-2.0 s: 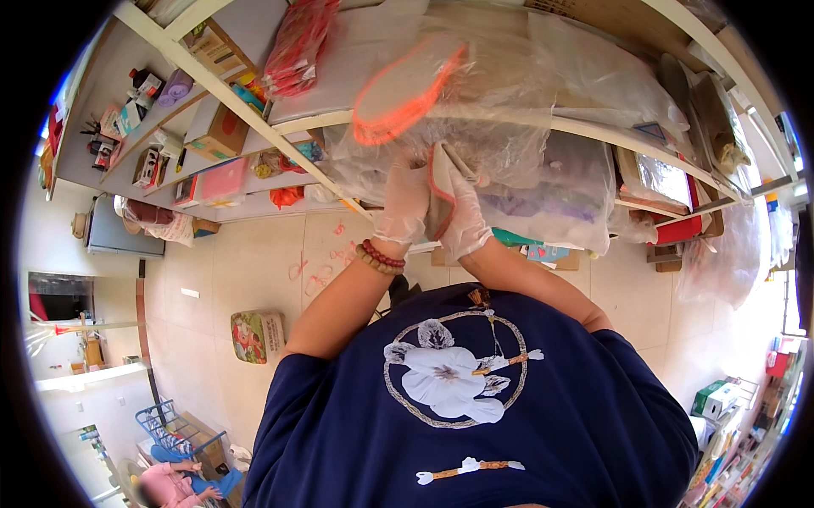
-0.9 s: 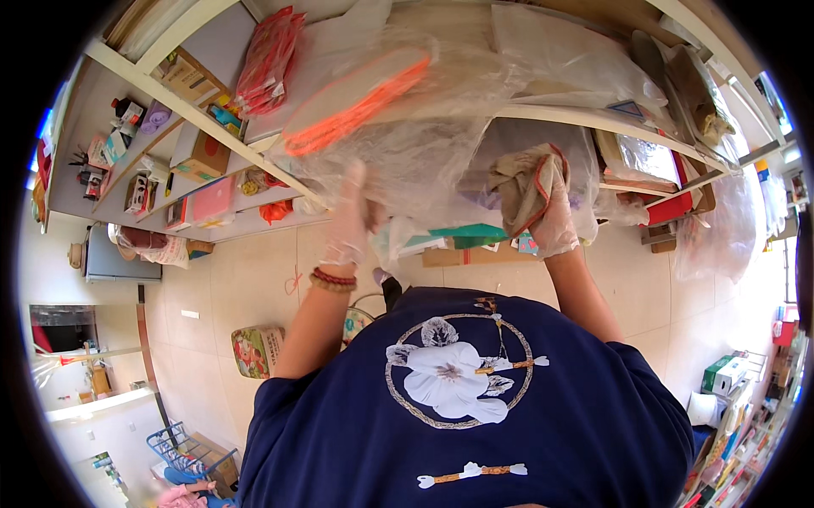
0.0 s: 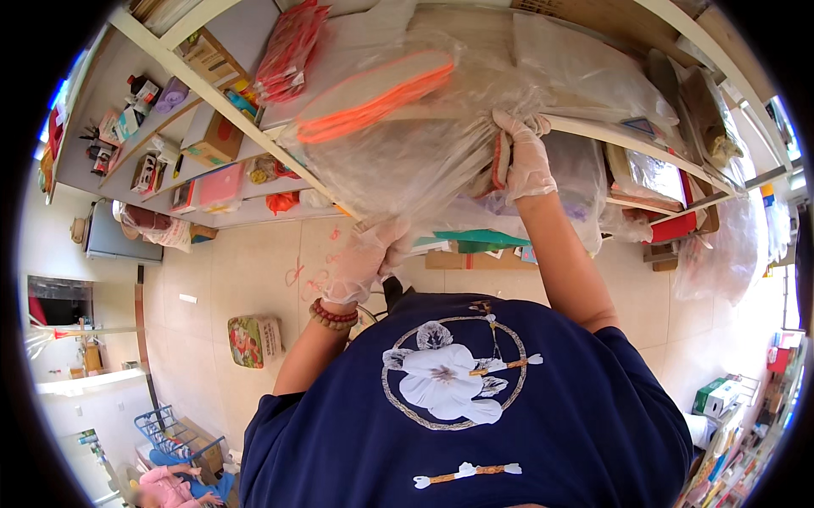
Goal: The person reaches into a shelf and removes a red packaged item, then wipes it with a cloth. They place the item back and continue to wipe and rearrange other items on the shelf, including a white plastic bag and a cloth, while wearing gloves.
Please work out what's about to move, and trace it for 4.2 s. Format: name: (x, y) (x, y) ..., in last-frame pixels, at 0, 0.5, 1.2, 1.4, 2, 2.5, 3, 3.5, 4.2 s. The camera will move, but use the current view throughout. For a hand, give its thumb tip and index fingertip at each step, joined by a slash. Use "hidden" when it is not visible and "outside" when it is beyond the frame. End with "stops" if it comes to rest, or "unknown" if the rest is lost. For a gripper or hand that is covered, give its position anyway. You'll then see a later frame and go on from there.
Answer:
orange-edged insoles in clear plastic bag: (379, 99) (377, 99) (375, 104) (376, 105) (379, 105) (371, 105) (371, 107) (425, 30) (521, 74)
gray cloth with red trim: (496, 159) (526, 182) (432, 195) (447, 175) (607, 162) (403, 138) (559, 114) (571, 170) (607, 126)
left hand: (402, 220)/(398, 241) (381, 168)/(388, 163) (409, 185)/(408, 164) (401, 186)/(404, 168) (370, 165)/(385, 158) (359, 161)/(379, 141) (348, 157)/(377, 149) outside outside
right hand: (500, 111)/(502, 107) (566, 174)/(541, 153) (439, 172)/(433, 160) (454, 146)/(452, 135) (621, 158)/(607, 135) (409, 145)/(431, 119) (574, 115)/(584, 98) (559, 166)/(575, 132) (545, 119)/(554, 92)

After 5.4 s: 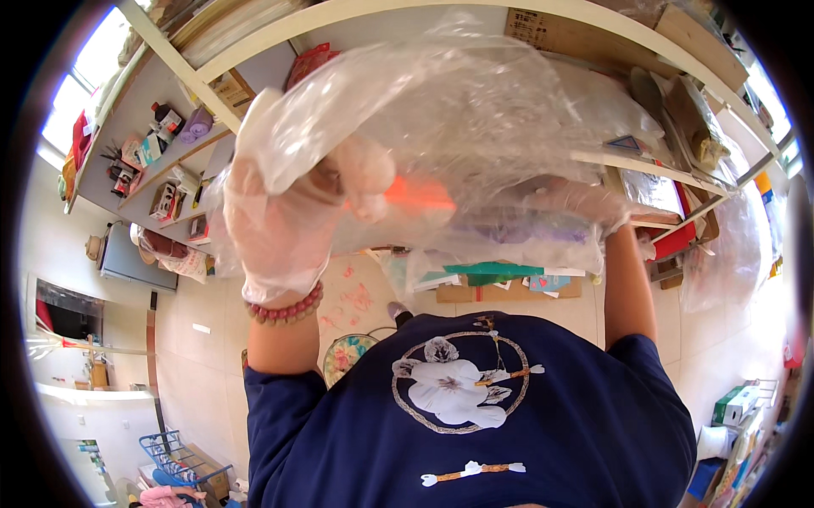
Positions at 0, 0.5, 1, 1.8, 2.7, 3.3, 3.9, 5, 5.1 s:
orange-edged insoles in clear plastic bag: (413, 171) (458, 191) (453, 194) (443, 196) (396, 139) (427, 182) (444, 165) (336, 90) (337, 91)
left hand: (238, 132)/(355, 78) (205, 80)/(310, 37) (361, 188)/(364, 165) (340, 173)/(330, 178) (398, 170)/(418, 143) (405, 161)/(421, 154) (438, 187)/(434, 167) (309, 119)/(298, 105) (311, 117)/(300, 102)
right hand: (541, 179)/(531, 149) (536, 171)/(527, 161) (544, 154)/(538, 141) (561, 211)/(549, 177) (473, 241)/(456, 178) (450, 198)/(452, 150) (451, 190)/(459, 149) (340, 100)/(351, 96) (344, 99)/(352, 94)

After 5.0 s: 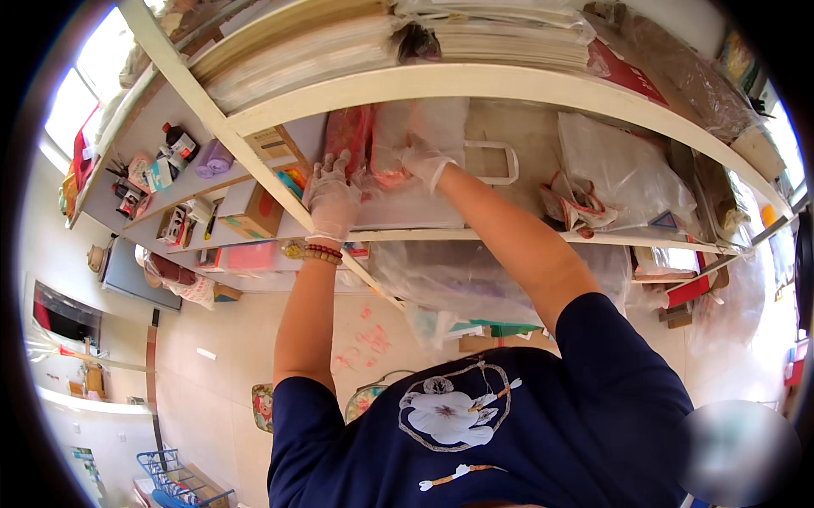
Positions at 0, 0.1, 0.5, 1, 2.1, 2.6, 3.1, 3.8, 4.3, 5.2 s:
orange-edged insoles in clear plastic bag: (394, 146) (397, 147) (390, 142) (417, 141) (424, 130) stops
gray cloth with red trim: (576, 203) (576, 203) (576, 203) (571, 200) (688, 202) (693, 204) (695, 205) (697, 202) (662, 180) (616, 161)
stack of white plastic bags: (623, 175) (623, 175) (623, 175) (623, 175) (622, 173) (626, 175) (639, 153) (550, 186) (521, 211) (510, 214)
left hand: (357, 172)/(343, 153) (360, 170)/(347, 150) (354, 170)/(342, 145) (459, 181)/(452, 151) (578, 151)/(565, 154) (596, 146)/(583, 153) (606, 98)/(599, 90) (471, 195)/(462, 180) (458, 243)/(450, 240) (450, 241)/(436, 228)
right hand: (390, 151)/(400, 146) (395, 151)/(403, 144) (389, 158)/(399, 148) (578, 210)/(582, 176) (698, 213)/(697, 206) (702, 214)/(702, 210) (702, 211)/(703, 209) (702, 207)/(701, 204) (676, 171)/(673, 160) (614, 164)/(599, 148)

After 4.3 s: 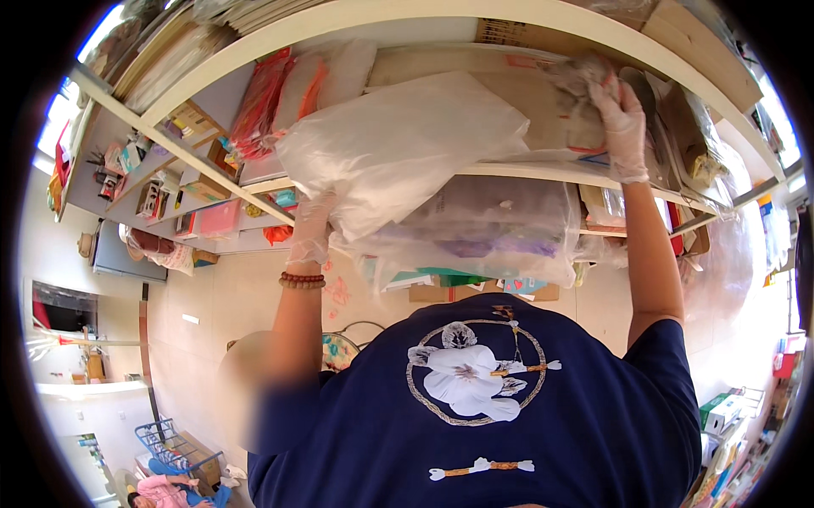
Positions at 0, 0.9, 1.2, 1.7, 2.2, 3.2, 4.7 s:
gray cloth with red trim: (585, 104) (530, 90) (344, 90) (413, 64) (442, 59) (556, 85) (591, 119)
stack of white plastic bags: (397, 146) (391, 151) (380, 157) (379, 155) (383, 158) (385, 159) (465, 130)
left hand: (336, 184)/(338, 182) (333, 183)/(328, 173) (323, 185)/(323, 180) (320, 191)/(320, 185) (285, 174)/(304, 172) (294, 163)/(298, 163) (410, 122)/(397, 123)
right hand: (595, 88)/(598, 81) (526, 92)/(508, 77) (377, 104)/(350, 97) (435, 70)/(412, 72) (449, 41)/(431, 34) (544, 117)/(537, 77) (509, 153)/(512, 166)

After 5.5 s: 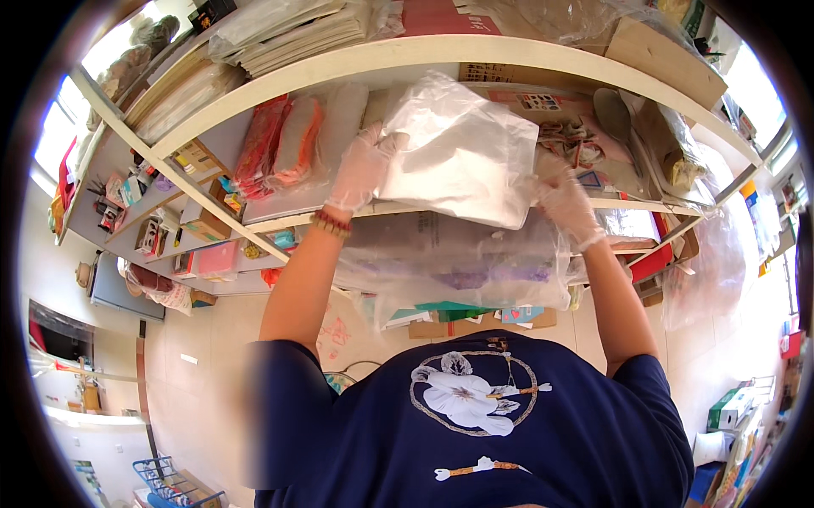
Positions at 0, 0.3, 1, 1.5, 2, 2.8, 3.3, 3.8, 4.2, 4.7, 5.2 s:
stack of white plastic bags: (458, 152) (463, 177) (447, 218) (477, 215) (511, 201) (424, 229) (438, 224) (410, 217) (407, 207) (411, 225) (408, 159)
left hand: (403, 138)/(397, 136) (425, 173)/(407, 162) (425, 207)/(401, 201) (428, 211)/(412, 202) (412, 204)/(399, 156) (409, 265)/(419, 263) (423, 286)/(431, 269) (360, 234)/(371, 223) (346, 201)/(367, 203) (342, 209)/(354, 204) (345, 192)/(360, 181)
right hand: (526, 181)/(539, 169) (492, 183)/(507, 123) (477, 185)/(478, 155) (534, 192)/(527, 123) (546, 154)/(545, 134) (465, 265)/(453, 263) (474, 213)/(462, 210) (430, 243)/(428, 242) (478, 163)/(483, 135) (485, 183)/(488, 170) (448, 175)/(432, 174)

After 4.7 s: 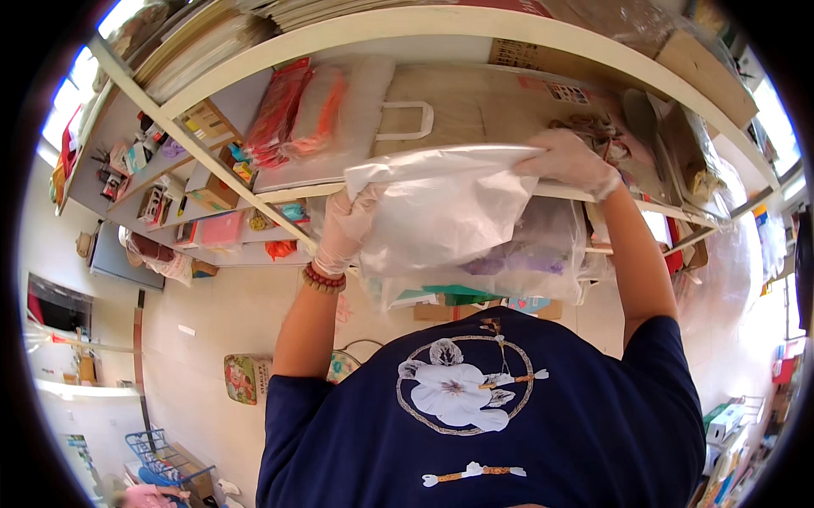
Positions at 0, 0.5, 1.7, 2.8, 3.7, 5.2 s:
stack of white plastic bags: (443, 203) (445, 135) (442, 143) (456, 131) stops
left hand: (372, 180)/(384, 176) (375, 163)/(390, 153) (343, 124)/(342, 94) (344, 155)/(349, 144) (348, 163)/(359, 144) (358, 169)/(351, 142)
right hand: (523, 170)/(525, 157) (487, 156)/(466, 154) (478, 139)/(471, 143) (491, 129)/(487, 123) stops

